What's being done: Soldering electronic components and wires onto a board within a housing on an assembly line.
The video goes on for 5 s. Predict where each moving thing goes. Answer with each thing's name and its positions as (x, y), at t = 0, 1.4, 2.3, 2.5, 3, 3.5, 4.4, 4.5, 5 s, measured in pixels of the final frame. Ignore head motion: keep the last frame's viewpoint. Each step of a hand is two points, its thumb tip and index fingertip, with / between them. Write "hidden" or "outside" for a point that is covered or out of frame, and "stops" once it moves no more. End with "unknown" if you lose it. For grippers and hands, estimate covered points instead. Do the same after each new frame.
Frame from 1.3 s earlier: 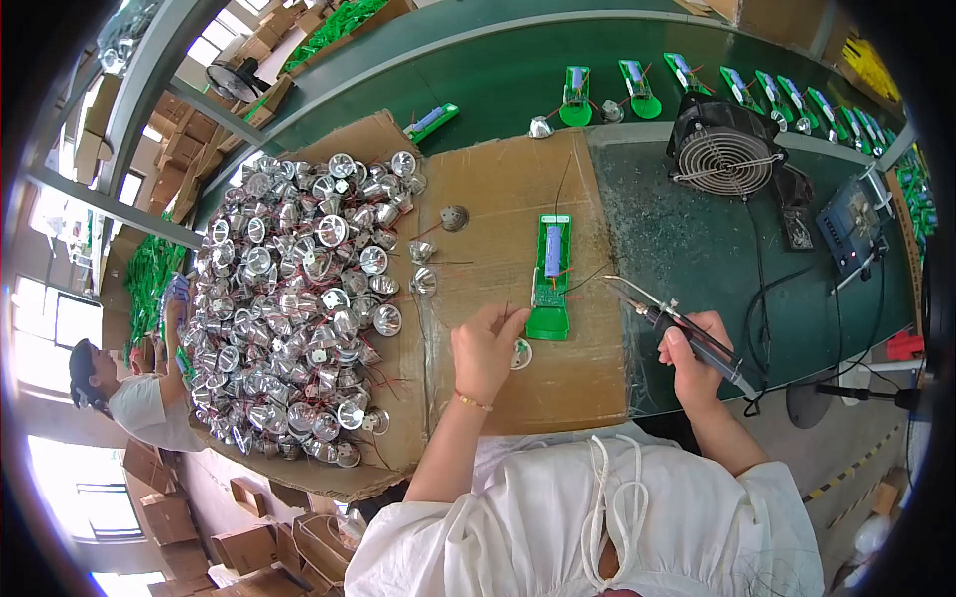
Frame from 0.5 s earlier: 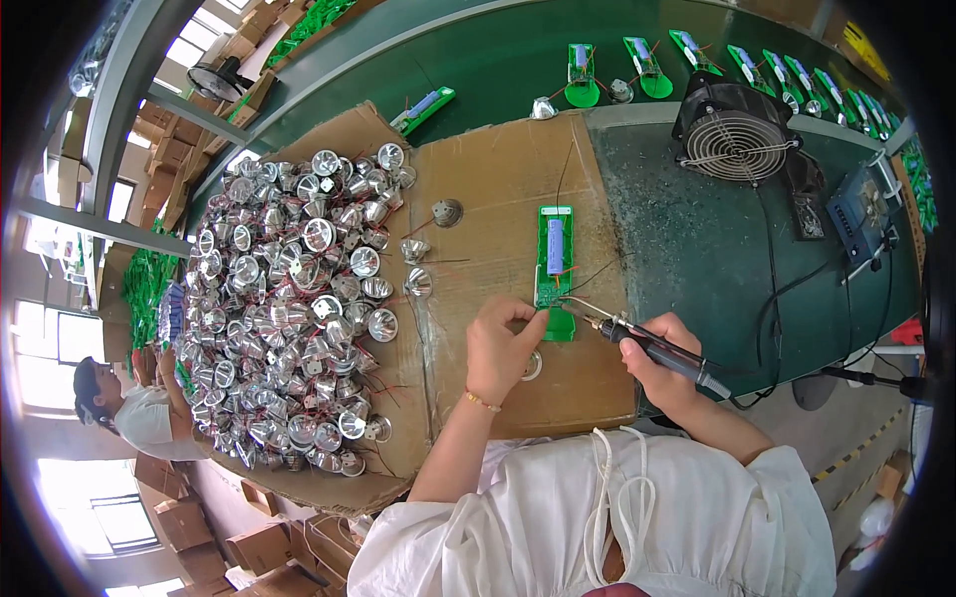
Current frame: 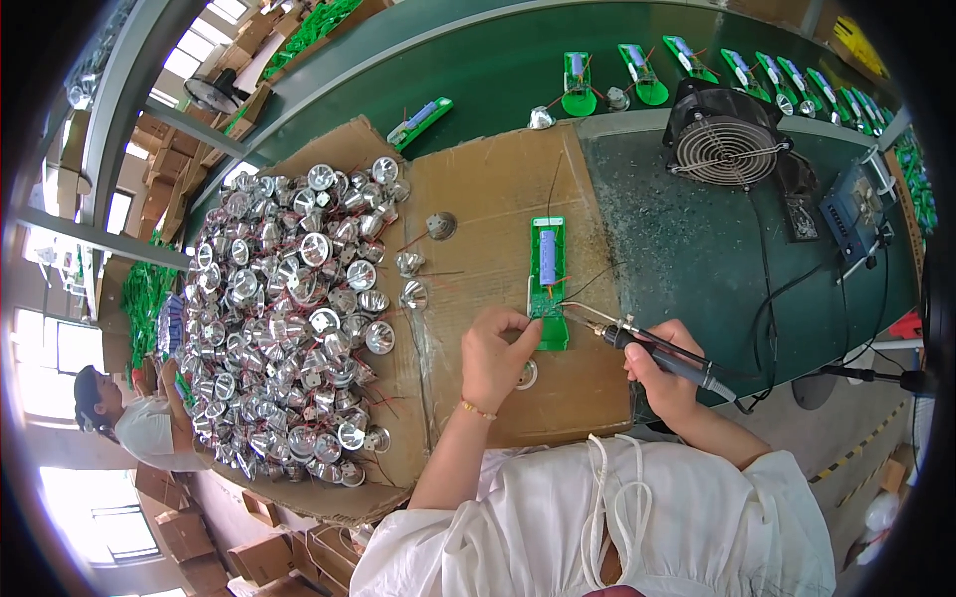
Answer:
soldering iron: (665, 355) (653, 348) (696, 341) (704, 327) (684, 336) (694, 325) (700, 313) (702, 317) (683, 308)
green housing with battery and board: (548, 284) (548, 284) (548, 284) (554, 264) (561, 70) stops
green housing with battery and board: (420, 122) (420, 122) (420, 122) (420, 122) (420, 122) (488, 116) (542, 306) stops
silver reflector with wires: (526, 375) (518, 371) (521, 371) (541, 358) (535, 113) stops
left hand: (533, 324)/(525, 326) (535, 325)/(530, 329) (522, 327)/(520, 325) (534, 309)/(525, 314) (487, 78)/(482, 71) (485, 154)/(463, 125) (444, 237)/(405, 234) (455, 237)/(430, 246) (425, 280)/(432, 258)
right hand: (630, 345)/(642, 341) (617, 338)/(630, 336) (665, 324)/(674, 326) (679, 314)/(688, 316) (652, 321)/(664, 321) (665, 310)/(677, 311) (667, 293)/(674, 295) (670, 294)/(676, 296) (657, 292)/(659, 292)

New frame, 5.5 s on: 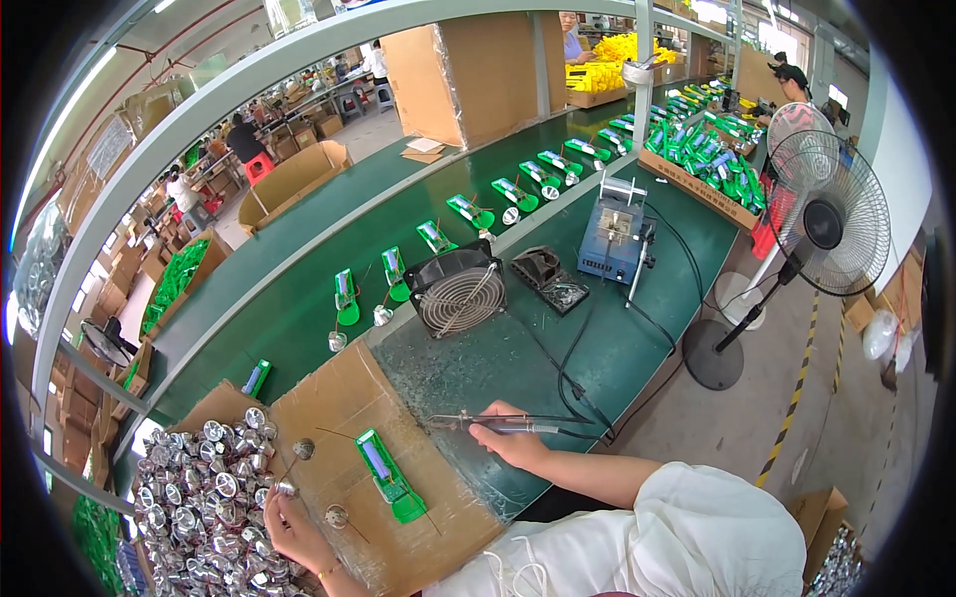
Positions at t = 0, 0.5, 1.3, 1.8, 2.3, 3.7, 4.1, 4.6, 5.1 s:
soldering iron: (508, 424) (510, 443) (491, 473) (499, 467) (502, 469) (502, 474) (507, 465) (515, 451) (548, 418)
green housing with battery and board: (388, 476) (388, 476) (388, 476) (388, 476) (388, 476) (388, 476) (388, 476) (388, 476) (411, 473)
silver reflector with wires: (285, 490) (401, 543) (423, 531) (426, 533) (419, 530) (432, 536) (431, 534) (426, 535) (427, 521)
left hand: (281, 499)/(283, 496) (387, 522)/(392, 524) (407, 501)/(407, 509) (409, 502)/(408, 508) (400, 513)/(397, 509) (421, 503)/(419, 510) (420, 503)/(419, 511) (416, 505)/(414, 513) (393, 475)/(396, 460)
right hand: (473, 426)/(480, 425) (480, 451)/(485, 438) (458, 484)/(471, 479) (468, 476)/(480, 469) (473, 475)/(484, 470) (473, 482)/(484, 475) (476, 472)/(487, 466) (483, 456)/(493, 452) (518, 416)/(528, 416)

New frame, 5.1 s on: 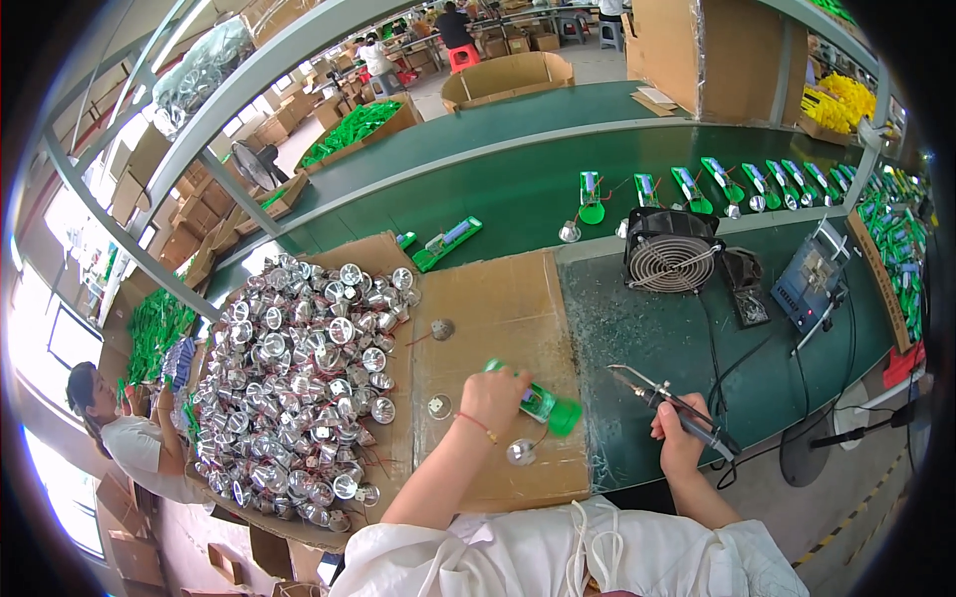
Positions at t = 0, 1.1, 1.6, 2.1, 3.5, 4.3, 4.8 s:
soldering iron: (687, 418) (643, 433) (641, 431) (649, 428) (672, 401) (661, 416) (649, 424)
green housing with battery and board: (533, 400) (541, 213) stops
green housing with battery and board: (447, 243) (447, 243) (447, 243) (447, 243) (485, 260) (528, 376) (528, 376)
silver reflector with wires: (520, 452) (541, 181) stops
silver reflector with wires: (442, 328) (442, 328) (442, 328) (442, 328) hidden (490, 384) (494, 396)
left hand: (514, 394)/(525, 381) (531, 408)/(527, 404) (533, 407)/(528, 406) (532, 406)/(527, 404) (485, 288)/(467, 262) (485, 349)/(467, 357) (497, 369)/(496, 367)
right hand: (665, 401)/(671, 405) (612, 425)/(623, 426) (607, 421)/(617, 423) (622, 416)/(632, 417) (646, 391)/(655, 392) (636, 402)/(644, 404) (619, 412)/(628, 413)

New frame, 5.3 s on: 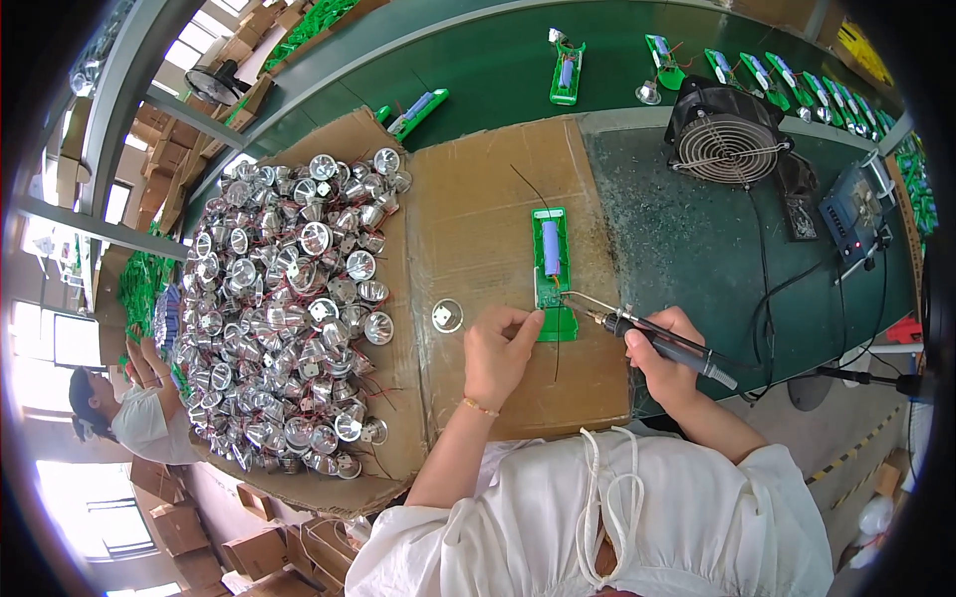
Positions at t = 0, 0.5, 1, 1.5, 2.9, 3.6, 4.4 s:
soldering iron: (668, 345) (666, 348) (673, 349) (662, 341) (735, 342) (676, 347) (699, 351)
green housing with battery and board: (553, 273) (553, 273) (553, 273) (553, 273) (542, 299) (555, 76) (555, 76)
silver reflector with wires: hidden hidden hidden (536, 360) (584, 354) (582, 43) (582, 43)
left hand: (536, 313)/(529, 318) (543, 312)/(535, 317) (544, 308)/(535, 317) (542, 306)/(535, 319) (543, 308)/(548, 292) (546, 305)/(545, 304) (549, 303)/(546, 302)
right hand: (630, 332)/(643, 330) (629, 333)/(642, 334) (635, 332)/(648, 331) (623, 327)/(637, 328) (712, 322)/(719, 321) (636, 333)/(649, 334) (669, 332)/(677, 334)

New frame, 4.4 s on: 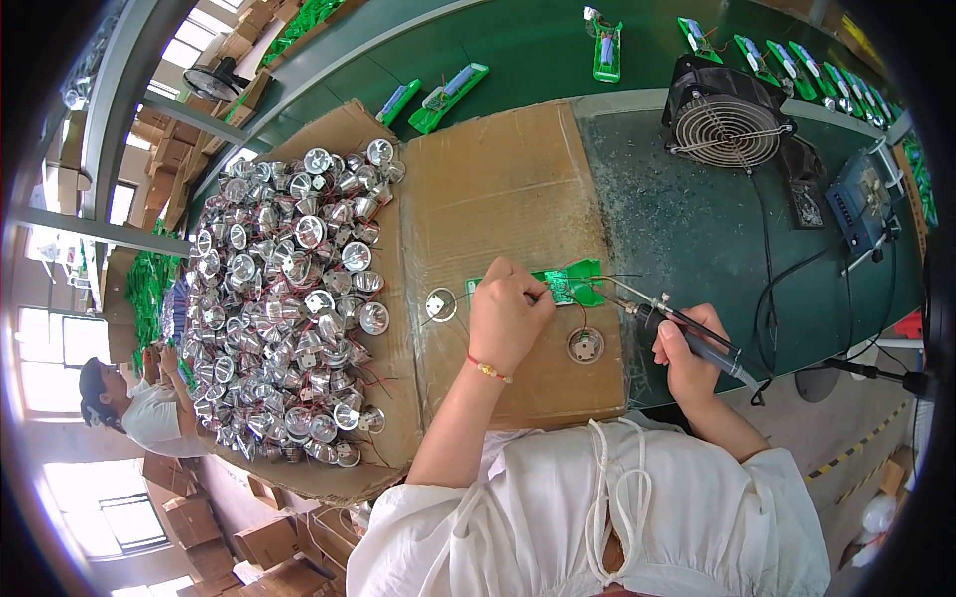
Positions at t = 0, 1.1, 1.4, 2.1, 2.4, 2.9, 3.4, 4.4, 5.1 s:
soldering iron: (695, 342) (719, 312) (721, 311) (713, 343) (682, 363) (663, 363) (679, 363) (659, 347) (695, 354)
green housing with battery and board: (448, 97) (471, 84) (504, 172) (547, 283) stops
silver reflector with wires: (441, 304) (441, 304) (450, 314) (474, 338) (486, 349) (517, 339) (519, 337) (527, 371) hidden
left hand: (542, 292)/(539, 291) (458, 123)/(444, 90) (514, 199)/(486, 156) (467, 302)/(468, 294) (509, 328)/(506, 322) (539, 321)/(531, 325) (540, 318)/(533, 323) (542, 323)/(533, 334) (544, 326)/(527, 333)
right hand: (664, 321)/(673, 324) (684, 287)/(693, 290) (687, 282)/(696, 289) (687, 319)/(695, 321) (646, 346)/(658, 344) (622, 348)/(637, 348) (640, 344)/(654, 343) (618, 332)/(632, 333) (664, 331)/(672, 333)

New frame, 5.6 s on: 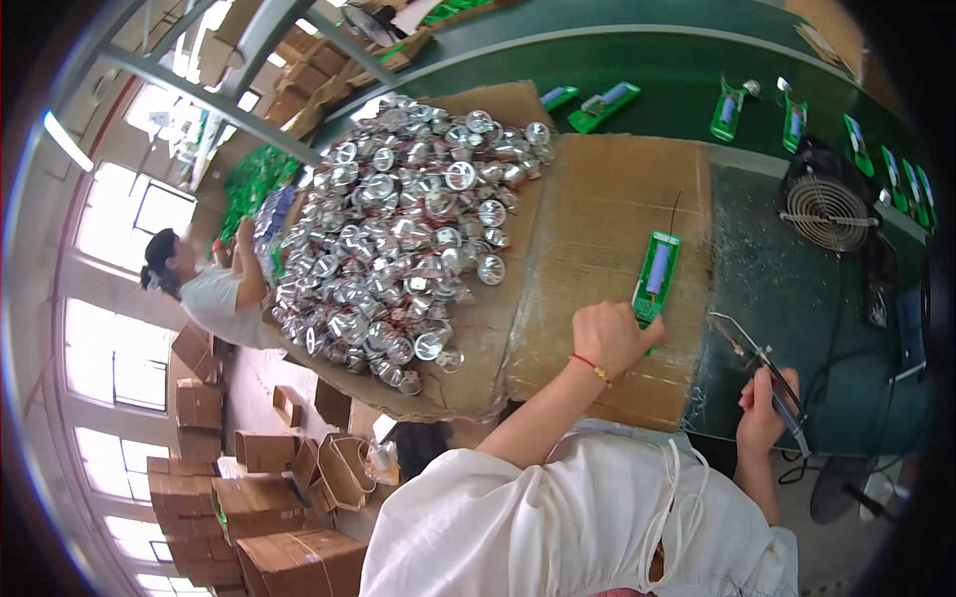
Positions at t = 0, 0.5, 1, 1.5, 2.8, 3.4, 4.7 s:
soldering iron: (778, 398) (797, 401) (794, 397) (750, 407) (752, 397) (790, 383) (790, 383)
green housing with battery and board: (653, 287) (656, 306) (651, 322) (652, 320) (652, 320) (674, 140) (776, 49)
silver reflector with wires: hidden (621, 368) (699, 290) (703, 292) (703, 292) (713, 127) (784, 33)
left hand: (662, 316)/(621, 330) (659, 288)/(675, 280) (639, 323)/(640, 296) (651, 323)/(655, 318) (646, 325)/(647, 320) (669, 164)/(649, 148) (633, 95)/(700, 177)
right hand: (762, 368)/(763, 374) (786, 369)/(784, 376) (787, 369)/(788, 375) (727, 384)/(736, 387) (738, 373)/(746, 379) (772, 352)/(778, 360) (770, 349)/(775, 355)

